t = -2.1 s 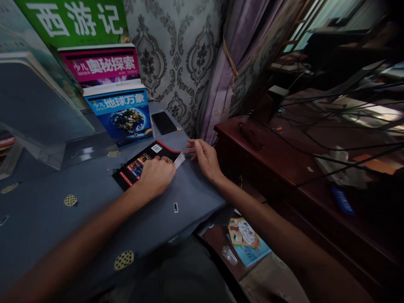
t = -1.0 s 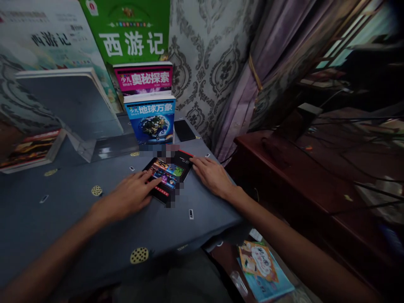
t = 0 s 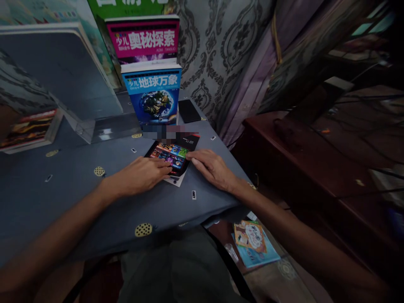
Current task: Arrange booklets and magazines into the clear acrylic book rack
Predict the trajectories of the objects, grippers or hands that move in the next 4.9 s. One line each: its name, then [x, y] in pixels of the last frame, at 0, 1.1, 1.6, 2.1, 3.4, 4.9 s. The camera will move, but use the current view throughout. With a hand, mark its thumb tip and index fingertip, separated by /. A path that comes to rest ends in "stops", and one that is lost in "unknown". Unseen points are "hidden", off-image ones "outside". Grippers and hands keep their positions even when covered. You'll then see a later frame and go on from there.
red folk culture book with mask cover (民俗文化): [172, 157] [172, 155] [170, 157] [170, 157] [168, 156] [154, 186]
left hand: [168, 176]/[172, 173] [156, 176]/[164, 178] [164, 178]/[166, 179] unknown
right hand: [192, 160]/[182, 158] [193, 165]/[180, 164] [183, 190]/[172, 188] [157, 198]/[157, 164] [169, 174]/[165, 159] [144, 167]/[143, 152]

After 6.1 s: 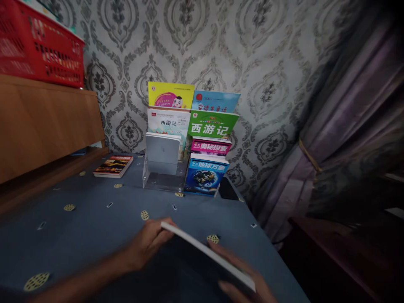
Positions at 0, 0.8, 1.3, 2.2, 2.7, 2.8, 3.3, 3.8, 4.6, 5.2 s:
red folk culture book with mask cover (民俗文化): [201, 268] [183, 200] [170, 191] [162, 152] [163, 141] [164, 140] [164, 144] [166, 147] [166, 152] [166, 153]
left hand: [173, 229]/[176, 238] [165, 187]/[167, 197] [158, 175]/[160, 183] [148, 142]/[149, 149] [146, 135]/[148, 142] [145, 134]/[148, 142] [146, 139]/[148, 148] [149, 143]/[150, 147] [147, 150]/[148, 152] [147, 150]/[149, 153]
right hand: [224, 287]/[212, 251] [194, 205]/[189, 206] [180, 191]/[178, 189] [173, 153]/[172, 151] [176, 147]/[174, 144] [177, 147]/[174, 144] [177, 153]/[175, 151] [178, 160]/[178, 149] stops

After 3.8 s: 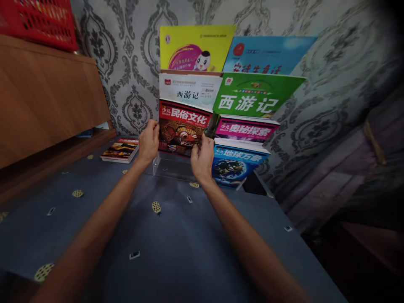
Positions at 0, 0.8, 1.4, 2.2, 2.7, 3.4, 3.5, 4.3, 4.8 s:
red folk culture book with mask cover (民俗文化): [182, 129] [181, 136] stops
left hand: [159, 124]/[160, 129] [156, 133]/[159, 136] [157, 133]/[159, 136] [156, 134]/[158, 136] [156, 134]/[157, 137] [156, 134]/[157, 137] [157, 134]/[158, 137] [160, 134]/[161, 134] [159, 134]/[160, 134]
right hand: [196, 146]/[196, 131] [193, 148]/[196, 133] [193, 149]/[195, 134] [193, 148]/[196, 131] [191, 150]/[197, 132] [187, 150]/[199, 130] stops

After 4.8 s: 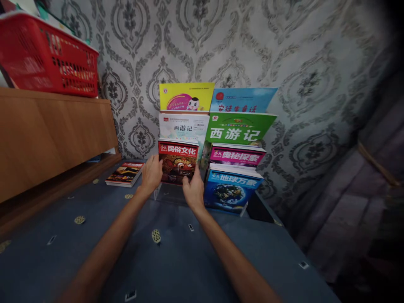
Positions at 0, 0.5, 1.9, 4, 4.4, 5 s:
right hand: [185, 177]/[195, 162] [184, 177]/[194, 163] [186, 177]/[191, 165] [184, 173]/[189, 164] [183, 173]/[187, 165] [168, 223]/[166, 200]

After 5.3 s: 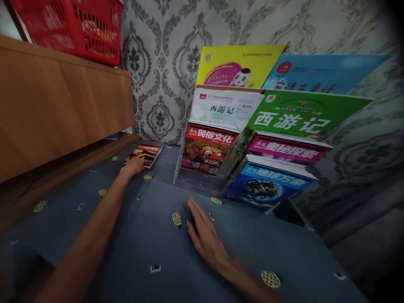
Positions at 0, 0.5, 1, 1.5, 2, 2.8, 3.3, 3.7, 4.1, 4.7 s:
red landmarks book with Great Wall cover (名胜典故): [143, 156] [142, 164] [155, 192] [175, 237] [200, 253] [200, 256] [229, 269] [239, 273] [235, 269] [236, 270]
left hand: [143, 167]/[143, 161] [142, 173]/[143, 173] unknown
right hand: [189, 222]/[187, 199] [188, 224]/[182, 201] [197, 212]/[192, 197] [206, 230]/[196, 216] [198, 259]/[184, 247] [216, 244]/[203, 227] [265, 302]/[252, 283] [245, 270]/[229, 246] [208, 236]/[205, 210] [251, 235]/[236, 213]

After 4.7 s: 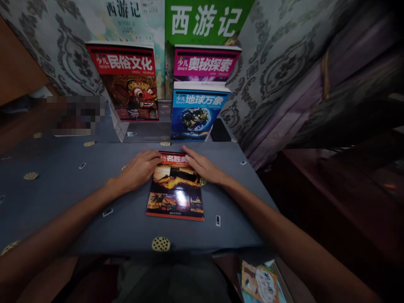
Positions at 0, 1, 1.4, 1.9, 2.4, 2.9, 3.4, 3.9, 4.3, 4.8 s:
red landmarks book with Great Wall cover (名胜典故): [176, 184] [176, 185] [176, 186] [175, 183] [175, 187] [173, 189] [175, 186] [175, 185] [171, 187] [161, 182]
left hand: [157, 165]/[165, 162] [181, 221]/[201, 221] [176, 213]/[189, 207] [156, 162]/[161, 155] [152, 164]/[151, 164] [154, 160]/[153, 162] [155, 157]/[156, 158] [161, 167]/[161, 164] [171, 173]/[172, 169] [185, 231]/[185, 210]
right hand: [185, 157]/[179, 147] [182, 157]/[178, 148] [183, 159]/[179, 152] [192, 186]/[183, 173] [137, 212]/[133, 193] [188, 186]/[180, 173] [175, 171]/[171, 161] [183, 158]/[177, 153] [185, 157]/[180, 152] [190, 156]/[183, 152]

